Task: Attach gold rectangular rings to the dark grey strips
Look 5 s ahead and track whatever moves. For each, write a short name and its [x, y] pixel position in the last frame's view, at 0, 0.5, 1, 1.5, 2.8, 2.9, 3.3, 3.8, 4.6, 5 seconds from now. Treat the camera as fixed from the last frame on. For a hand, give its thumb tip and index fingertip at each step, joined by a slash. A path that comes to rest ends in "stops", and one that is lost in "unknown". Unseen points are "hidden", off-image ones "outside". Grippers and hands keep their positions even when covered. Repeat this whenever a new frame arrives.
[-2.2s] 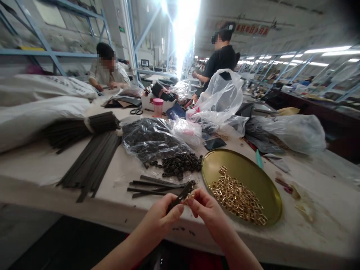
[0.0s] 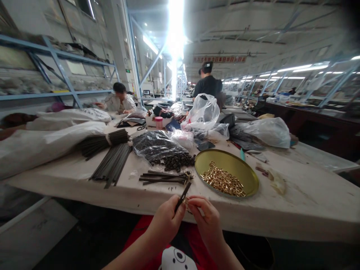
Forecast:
dark grey strip: [180, 201] [174, 193] [169, 184] [167, 174] [166, 179] [167, 181] [168, 183] [167, 183] [169, 182] [170, 180]
gold rectangular ring: [186, 202] [178, 194] [172, 184] [171, 175] [169, 178] [170, 178] [170, 181] [171, 182] [172, 180] [169, 183]
left hand: [185, 203]/[187, 209] [175, 195]/[176, 203] [171, 184]/[174, 187] [168, 172]/[171, 178] [168, 179]/[170, 184] [168, 181]/[170, 187] [169, 184]/[172, 188] [169, 183]/[171, 187] [168, 184]/[168, 192] [169, 182]/[169, 189]
right hand: [190, 206]/[187, 206] [181, 195]/[178, 197] [174, 184]/[173, 187] [173, 176]/[172, 177] [171, 182]/[167, 181] [173, 179]/[170, 180] [173, 184]/[169, 183] [173, 183]/[171, 184] [173, 177]/[174, 179] [171, 180]/[172, 184]

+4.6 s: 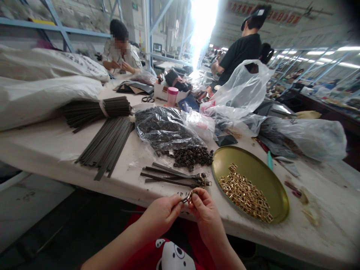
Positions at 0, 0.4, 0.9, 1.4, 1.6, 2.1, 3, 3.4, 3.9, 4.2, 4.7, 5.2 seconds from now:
dark grey strip: [185, 200] [187, 198] [189, 199] [189, 200] [189, 200] [190, 203] [191, 205] [190, 214] [190, 215] [187, 207] [182, 207] [187, 214]
gold rectangular ring: [189, 197] [185, 202] [187, 204] [186, 205] [187, 205] [186, 209] [186, 209] [187, 215] [189, 217] [186, 209] [181, 208] [188, 214]
left hand: [183, 204]/[181, 215] [186, 204]/[184, 213] [189, 207]/[186, 216] [189, 206]/[188, 211] [188, 208]/[188, 213] [187, 209]/[186, 216] [188, 209]/[182, 215] [190, 215]/[184, 219] [191, 216]/[185, 222] [189, 216]/[188, 221] [188, 212]/[186, 222] [188, 217]/[187, 232]
right hand: [193, 196]/[192, 194] [188, 199]/[188, 203] [190, 200]/[188, 203] [189, 202]/[187, 202] [189, 200]/[187, 202] [193, 204]/[193, 205] [205, 199]/[192, 204] [194, 219]/[188, 217] [191, 213]/[194, 216] [190, 209]/[192, 204] [189, 221]/[181, 209] [194, 219]/[186, 213]

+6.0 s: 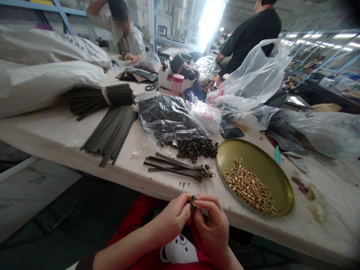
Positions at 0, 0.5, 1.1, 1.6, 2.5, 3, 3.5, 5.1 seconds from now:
dark grey strip: [192, 201] [190, 198] [190, 198] [188, 198] [188, 200] [189, 201] [188, 200] [185, 203]
left hand: [193, 205]/[198, 206] [191, 201]/[193, 195] [192, 200]/[195, 198] [189, 199]/[191, 198] [189, 200]/[191, 203] [188, 201]/[191, 201] [188, 202]/[192, 201] [192, 211]/[192, 205]
right hand: [199, 206]/[195, 205] [199, 205]/[198, 199] [198, 205]/[196, 202] [197, 198]/[192, 195] [192, 197]/[193, 200] [192, 199]/[192, 199] [190, 197]/[191, 200] [197, 202]/[194, 206]

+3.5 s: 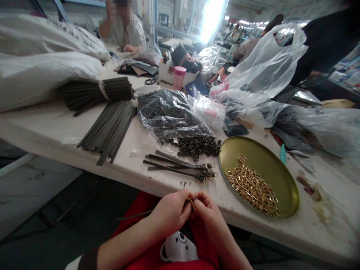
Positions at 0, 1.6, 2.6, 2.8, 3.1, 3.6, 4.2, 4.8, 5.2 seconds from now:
dark grey strip: [189, 202] [186, 205] [188, 206] [191, 202] [191, 193] [194, 183] [187, 176] [189, 178] [192, 179]
small dark keeper loop: hidden hidden hidden hidden hidden [215, 150] [206, 162] [197, 177] [196, 179]
left hand: [189, 205]/[193, 203] [194, 215]/[194, 208] [195, 209]/[198, 209] [196, 203]/[194, 207] [200, 194]/[192, 198] [203, 182]/[195, 187] [196, 177]/[192, 180] [197, 180]/[197, 183] [194, 182]/[197, 172]
right hand: [191, 199]/[192, 201] [199, 204]/[196, 209] [197, 198]/[193, 208] [197, 195]/[192, 206] [207, 186]/[204, 194] [216, 151]/[215, 151] [206, 162]/[211, 164] [199, 180]/[199, 177] [200, 183]/[195, 179]

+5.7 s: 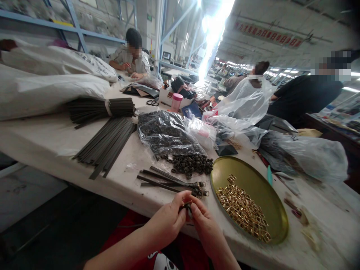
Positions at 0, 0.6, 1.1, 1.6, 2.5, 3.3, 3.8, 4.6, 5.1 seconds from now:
dark grey strip: [185, 207] [181, 216] [181, 216] [182, 217] [181, 215] [177, 220] [179, 223] [180, 225] [180, 232]
gold rectangular ring: hidden [189, 211] [190, 216] [190, 213] [189, 211] [188, 220] hidden hidden hidden
small dark keeper loop: [188, 208] [185, 216] [187, 220] [189, 218] [187, 215] [184, 221] [184, 225] [183, 225] [183, 233]
left hand: [186, 210]/[191, 195] [183, 212]/[182, 199] [185, 217]/[182, 215] [188, 224]/[183, 219] [185, 219]/[183, 218] [181, 227]/[182, 221] [180, 234]/[183, 223] [185, 227]/[184, 227] [183, 234]/[185, 233]
right hand: [192, 204]/[185, 196] [189, 216]/[184, 206] [191, 215]/[184, 207] [193, 210]/[188, 207] [191, 213]/[190, 210] [186, 225]/[184, 215] [186, 227]/[184, 224] [186, 220]/[188, 225] [187, 233]/[186, 235]

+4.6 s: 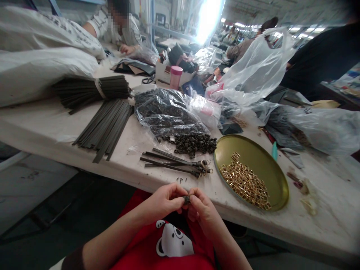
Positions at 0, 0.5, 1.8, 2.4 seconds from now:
dark grey strip: [184, 200] [185, 205] [183, 198] [186, 179]
gold rectangular ring: hidden hidden [192, 201] [201, 184]
small dark keeper loop: [187, 200] [188, 206] [187, 199] [196, 183]
left hand: [189, 201]/[188, 201] [188, 207]/[189, 206] [180, 200]/[185, 206] [187, 181]/[184, 183]
right hand: [190, 195]/[192, 199] [192, 206]/[190, 207] [187, 201]/[187, 199] [202, 181]/[196, 179]

